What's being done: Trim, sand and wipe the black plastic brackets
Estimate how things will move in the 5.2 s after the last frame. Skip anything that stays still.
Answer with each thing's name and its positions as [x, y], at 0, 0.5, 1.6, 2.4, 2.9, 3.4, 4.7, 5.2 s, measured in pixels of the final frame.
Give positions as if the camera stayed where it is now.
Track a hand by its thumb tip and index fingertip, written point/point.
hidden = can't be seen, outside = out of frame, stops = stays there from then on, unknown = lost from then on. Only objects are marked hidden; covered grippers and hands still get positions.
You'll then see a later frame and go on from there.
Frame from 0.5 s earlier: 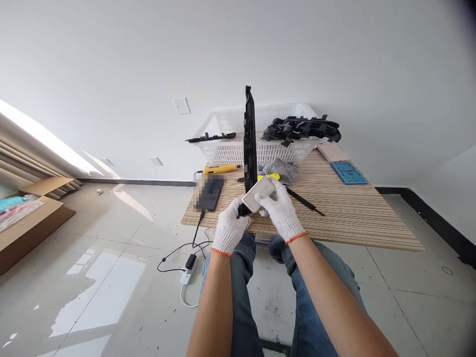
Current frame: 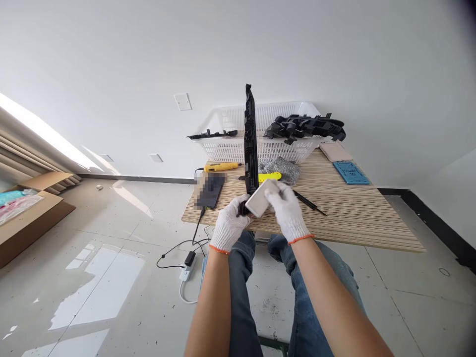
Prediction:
long black plastic bracket: [251, 153] [250, 152] [248, 153] [249, 154] [241, 151] [244, 153] hidden [235, 155]
grey and white sanding sponge: [262, 198] [258, 202] [272, 182] [246, 205] [265, 193] [256, 195] [259, 194] [260, 194]
left hand: [250, 216]/[249, 197] [252, 215]/[251, 197] [249, 215]/[248, 199] [249, 216]/[251, 204] [250, 216]/[250, 199] [257, 223]/[259, 207] unknown
right hand: [263, 191]/[266, 183] [262, 190]/[266, 183] [274, 189]/[276, 186] [251, 209]/[257, 215] [264, 199]/[274, 208] [257, 203]/[269, 211] [262, 201]/[274, 210] [263, 200]/[276, 208]

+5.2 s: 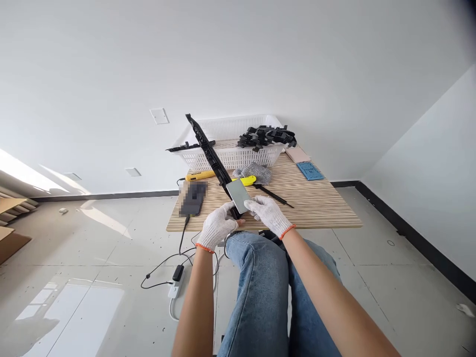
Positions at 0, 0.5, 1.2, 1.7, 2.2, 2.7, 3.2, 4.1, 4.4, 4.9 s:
long black plastic bracket: [215, 164] [225, 163] [225, 151] [228, 150] [231, 145] [232, 149] stops
grey and white sanding sponge: [239, 196] [242, 194] [236, 190] [244, 185] [247, 180] [248, 185] stops
left hand: [243, 222]/[241, 206] [233, 224]/[239, 205] [229, 209]/[229, 201] [237, 208]/[234, 200] [244, 209]/[242, 195] [242, 207]/[241, 195] [241, 207]/[242, 196] [238, 210]/[238, 195] stops
right hand: [242, 201]/[254, 208] [243, 201]/[252, 209] [235, 198]/[245, 206] [239, 191]/[242, 201] [240, 187]/[243, 195] [245, 192]/[243, 197] unknown

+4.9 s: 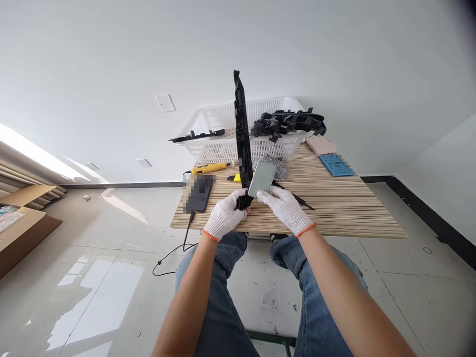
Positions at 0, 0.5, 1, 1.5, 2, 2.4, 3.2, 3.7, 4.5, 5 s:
grey and white sanding sponge: [262, 180] [261, 177] [261, 176] [264, 181] [263, 192] [268, 187] [262, 183] [263, 183] [263, 185] [267, 184]
right hand: [257, 191]/[257, 198] [259, 187]/[264, 199] [257, 189]/[259, 198] [252, 195]/[251, 198] [246, 202]/[250, 203] [248, 195]/[249, 202] [240, 193]/[245, 190] [243, 194]/[241, 191] [247, 193]/[251, 188] [246, 195]/[245, 193]

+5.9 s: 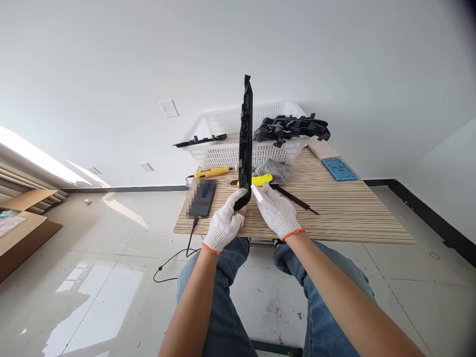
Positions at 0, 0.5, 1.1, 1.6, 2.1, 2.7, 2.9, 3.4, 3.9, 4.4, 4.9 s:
long black plastic bracket: [245, 145] [240, 149] [218, 161] [230, 155] [235, 152] [238, 152] [239, 152] [240, 155] [240, 152] [242, 162] [242, 162]
grey and white sanding sponge: [260, 196] [253, 207] [251, 207] [252, 204] [255, 197] [256, 197] [243, 210] [270, 189] [248, 195] [247, 203] [254, 197]
left hand: [243, 208]/[243, 192] [252, 213]/[251, 201] [242, 214]/[246, 200] [253, 218]/[246, 199] [244, 216]/[246, 199] [246, 218]/[245, 201] [245, 220]/[245, 199] [243, 217]/[241, 206] [242, 214]/[229, 187] [235, 212]/[236, 190] [240, 206]/[235, 191]
right hand: [258, 202]/[256, 184] [260, 205]/[252, 180] [252, 204]/[249, 188] [256, 200]/[255, 199] [261, 192]/[260, 199] [262, 190]/[263, 199] [251, 197]/[256, 205] [281, 180]/[281, 184] [253, 197]/[263, 211] [246, 208]/[250, 215] [251, 203]/[254, 208]

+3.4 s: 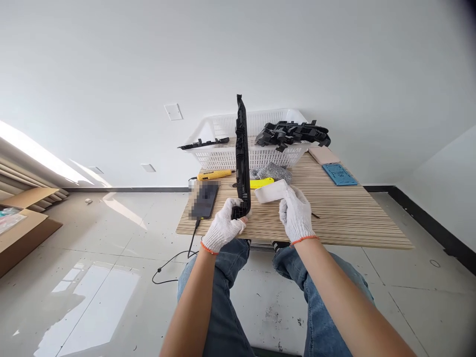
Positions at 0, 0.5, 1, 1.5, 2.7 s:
grey and white sanding sponge: [271, 192] [250, 197] [248, 206] [255, 200] [259, 182]
left hand: [245, 219]/[243, 208] [244, 216]/[231, 189] [237, 213]/[238, 192] [242, 208]/[237, 194] [243, 208]/[238, 192]
right hand: [283, 183]/[282, 187] [255, 199]/[264, 214] [248, 210]/[251, 217] [253, 205]/[255, 210] [258, 183]/[259, 190]

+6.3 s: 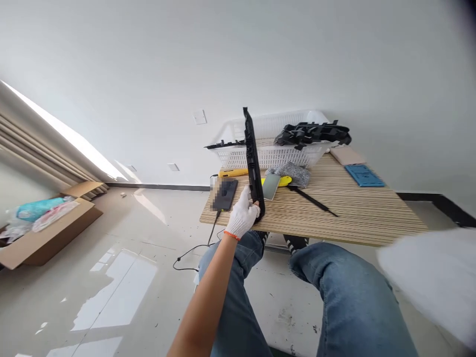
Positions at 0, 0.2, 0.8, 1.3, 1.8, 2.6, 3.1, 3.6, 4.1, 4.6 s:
long black plastic bracket: [253, 167] [254, 166] [255, 170] [254, 175] [255, 182] [257, 185] [256, 201] [257, 203] [257, 204] [256, 197]
grey and white sanding sponge: [271, 186] [271, 186] [273, 177] [279, 204] [287, 198] [283, 187] [283, 187] [284, 186] [267, 218] [268, 204]
left hand: [257, 206]/[252, 185] [258, 205]/[252, 184] [264, 190]/[263, 186] [257, 196]/[256, 180] [261, 191]/[257, 180] [258, 192]/[254, 181] [258, 186]/[256, 183] [261, 189]/[258, 183] [257, 187]/[257, 184] [260, 192]/[263, 190]

